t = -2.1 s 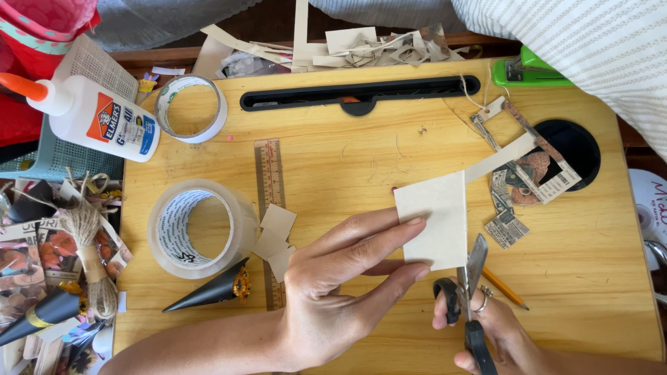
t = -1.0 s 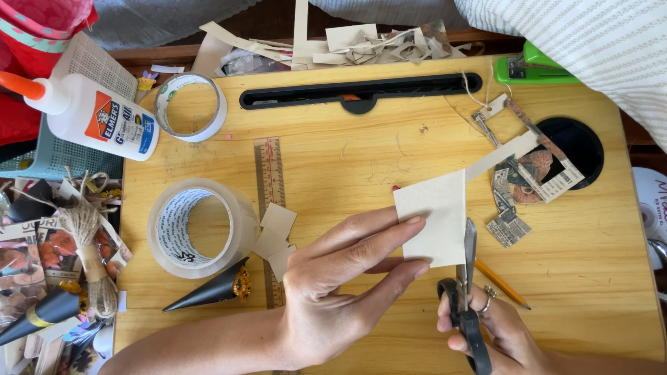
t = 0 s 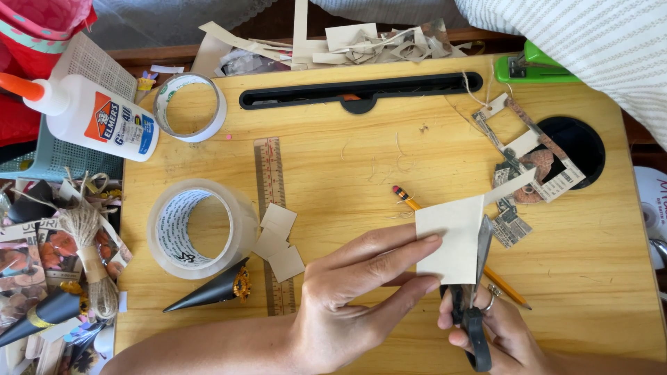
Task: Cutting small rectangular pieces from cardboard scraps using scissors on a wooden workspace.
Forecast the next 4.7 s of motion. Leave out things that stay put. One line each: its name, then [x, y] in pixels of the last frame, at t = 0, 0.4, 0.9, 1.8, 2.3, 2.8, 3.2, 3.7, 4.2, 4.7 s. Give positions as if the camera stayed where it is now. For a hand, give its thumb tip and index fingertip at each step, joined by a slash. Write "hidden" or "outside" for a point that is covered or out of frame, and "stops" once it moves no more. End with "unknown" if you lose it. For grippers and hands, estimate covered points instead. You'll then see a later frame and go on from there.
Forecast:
black-handled scissors: [471, 292] [482, 294] [478, 287] [470, 265] [481, 230] [496, 232] [493, 232] [491, 232] [502, 267] [478, 263]
cream cardboard rectangle: [449, 241] [460, 258] [458, 255] [445, 233] [425, 204] [441, 236] [436, 236] [438, 252] [447, 262] [433, 237]
thin cream cardboard strip: [511, 186] [522, 208] [523, 204] [468, 171] [442, 155] stops
left hand: [435, 282]/[434, 243] [445, 295]/[446, 257] [445, 294]/[446, 256] [433, 275]/[431, 231] [391, 228]/[413, 198] [420, 254]/[429, 223] [423, 246]/[422, 258] [425, 249]/[419, 269] [434, 263]/[435, 266] [420, 257]/[429, 239]
right hand: [448, 334]/[446, 309] [461, 341]/[448, 305] [456, 335]/[445, 302] [451, 309]/[444, 302] [481, 278]/[447, 270] [466, 282]/[456, 284] [469, 283]/[455, 270] [468, 283]/[456, 277] [464, 309]/[467, 306] [469, 322]/[441, 302]

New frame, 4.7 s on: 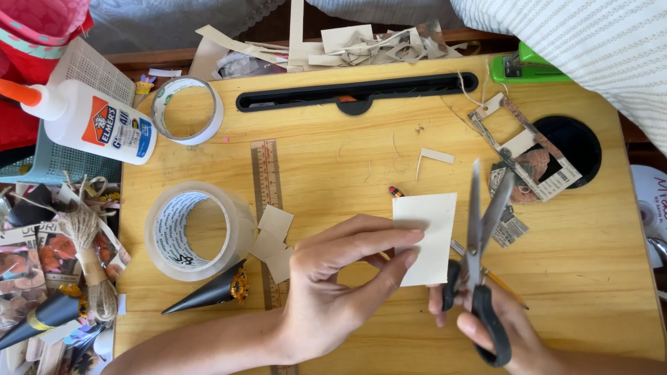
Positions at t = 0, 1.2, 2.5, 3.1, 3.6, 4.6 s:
black-handled scissors: [473, 262] [455, 307] [456, 308] [455, 309] [463, 311] [465, 307]
cream cardboard rectangle: [424, 237] [421, 249] [420, 249] [422, 251] [432, 262] [440, 270]
left hand: [412, 257]/[420, 239] [423, 280]/[413, 245] [424, 279]/[414, 244] [423, 281]/[414, 247] [432, 291]/[423, 258] [438, 295]/[433, 266]
right hand: [463, 321]/[437, 302] [438, 351]/[430, 331] [442, 349]/[437, 336] [437, 342]/[436, 336] [444, 347]/[433, 317] [447, 343]/[438, 312]

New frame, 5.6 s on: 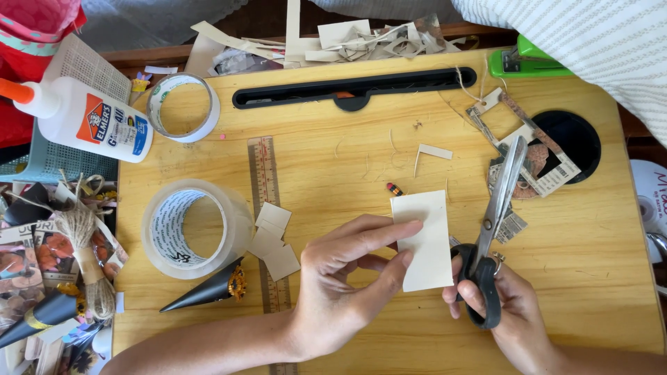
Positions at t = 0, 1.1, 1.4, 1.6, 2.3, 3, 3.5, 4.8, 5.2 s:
black-handled scissors: [486, 235] [505, 283] [493, 268] [462, 275] [454, 305] [453, 303] [453, 304] [459, 302] [463, 297]
cream cardboard rectangle: [423, 240] [459, 290] [446, 264] [415, 233] [420, 248] [416, 248] [417, 248] [429, 258] [436, 265]
left hand: [409, 257]/[417, 227] [437, 315]/[441, 310] [433, 286]/[438, 266] [414, 264]/[405, 236] [418, 275]/[405, 244] [416, 274]/[403, 243] [415, 272]/[404, 244] [426, 283]/[416, 254] [433, 287]/[425, 259]
right hand: [466, 287]/[453, 273] [458, 325]/[465, 319] [457, 320]/[455, 296] [446, 325]/[424, 291] [439, 354]/[424, 324] [437, 351]/[429, 329] [437, 344]/[431, 326] [437, 335]/[434, 320] [445, 338]/[432, 303]

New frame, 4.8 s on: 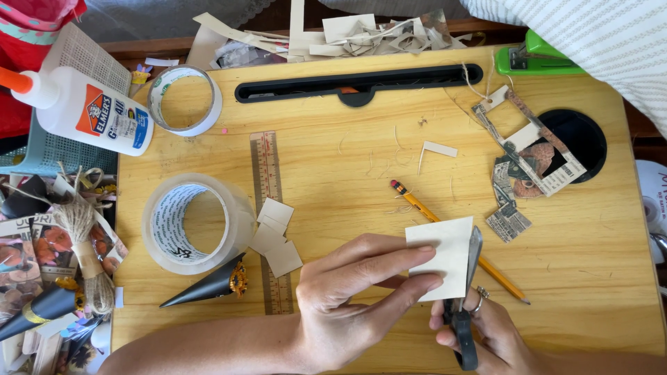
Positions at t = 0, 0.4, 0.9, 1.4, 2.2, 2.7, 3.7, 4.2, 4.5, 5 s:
black-handled scissors: [463, 302] [467, 297] [466, 282] [490, 222] [466, 264] [490, 250] [455, 293] stops
cream cardboard rectangle: [440, 258] [445, 265] [443, 260] [399, 242] [424, 266] [441, 247] [426, 218] [427, 221] [433, 225] [429, 215]
left hand: [436, 283]/[427, 254] [442, 287]/[435, 259] [438, 281]/[434, 251] [391, 236]/[415, 199] [417, 240]/[446, 198] [436, 267]/[435, 262] [431, 266]/[426, 211] [430, 269]/[416, 200] [428, 265]/[420, 204] [422, 252]/[412, 208]
right hand: [441, 335]/[438, 319] [449, 338]/[436, 303] [444, 319]/[442, 316] [460, 272]/[450, 262] [438, 311]/[442, 307] [452, 293]/[456, 290] [443, 357]/[426, 308] [447, 359]/[426, 309] [447, 362]/[425, 308] [441, 353]/[422, 298]

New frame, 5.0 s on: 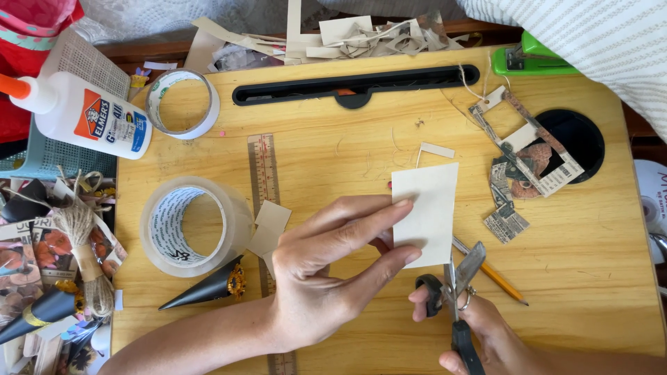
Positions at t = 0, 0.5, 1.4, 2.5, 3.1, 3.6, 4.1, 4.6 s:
cream cardboard rectangle: [423, 216] [431, 227] stops
left hand: [417, 253]/[405, 210] [420, 262]/[410, 223] [422, 260]/[411, 225] [422, 265]/[408, 231] stops
right hand: [439, 354]/[419, 298] [442, 360]/[421, 311] [443, 360]/[423, 315] [448, 363]/[426, 323] [443, 360]/[428, 323] [436, 348]/[430, 325] [431, 340]/[431, 327] [428, 335]/[432, 327]

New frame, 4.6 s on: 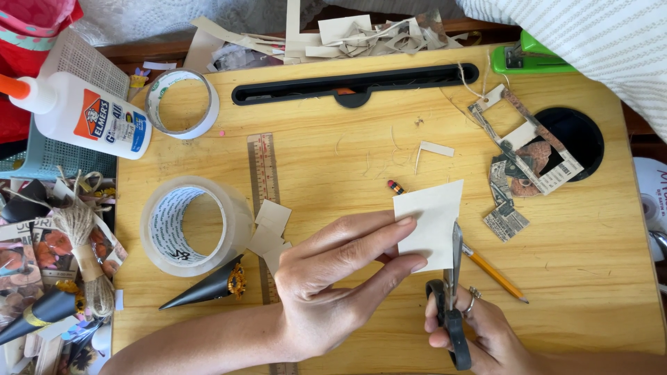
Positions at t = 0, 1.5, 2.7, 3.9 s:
black-handled scissors: [452, 290] [458, 302] [457, 296] [463, 292]
cream cardboard rectangle: [427, 226] [433, 239] [442, 247] [442, 262]
left hand: [420, 261]/[406, 228] [428, 277]/[413, 233] [434, 279]/[425, 240] [427, 267]/[423, 240]
right hand: [428, 333]/[432, 325] [442, 353]/[431, 324] [436, 336]/[435, 317] [438, 337]/[430, 299]

